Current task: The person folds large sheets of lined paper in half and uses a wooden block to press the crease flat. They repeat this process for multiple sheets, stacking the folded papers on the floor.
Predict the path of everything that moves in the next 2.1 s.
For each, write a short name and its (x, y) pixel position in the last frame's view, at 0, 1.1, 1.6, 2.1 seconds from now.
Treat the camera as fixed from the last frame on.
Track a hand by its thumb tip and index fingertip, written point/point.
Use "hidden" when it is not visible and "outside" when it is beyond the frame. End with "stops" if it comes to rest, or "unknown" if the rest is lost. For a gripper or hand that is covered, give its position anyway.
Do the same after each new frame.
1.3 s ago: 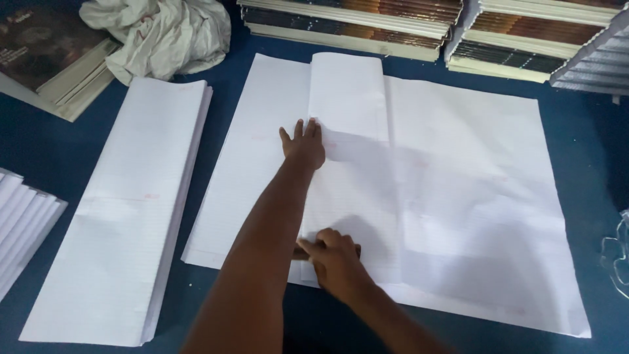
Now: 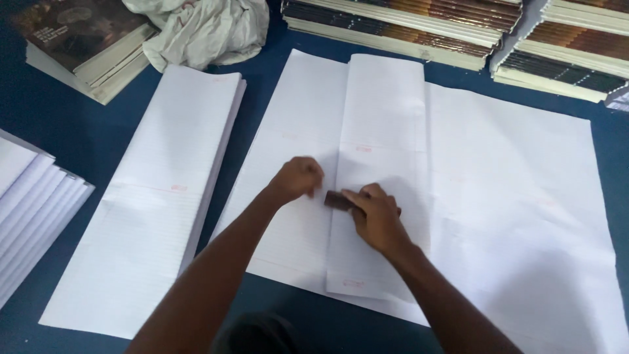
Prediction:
dark wooden block: (360, 205) (360, 113) (360, 77) (362, 60)
left hand: (319, 177)/(320, 179) (341, 207)/(327, 205) (348, 204)/(332, 204) (346, 204)/(330, 204)
right hand: (352, 212)/(342, 193) (355, 120)/(347, 102) (353, 84)/(346, 67) (355, 65)/(352, 49)

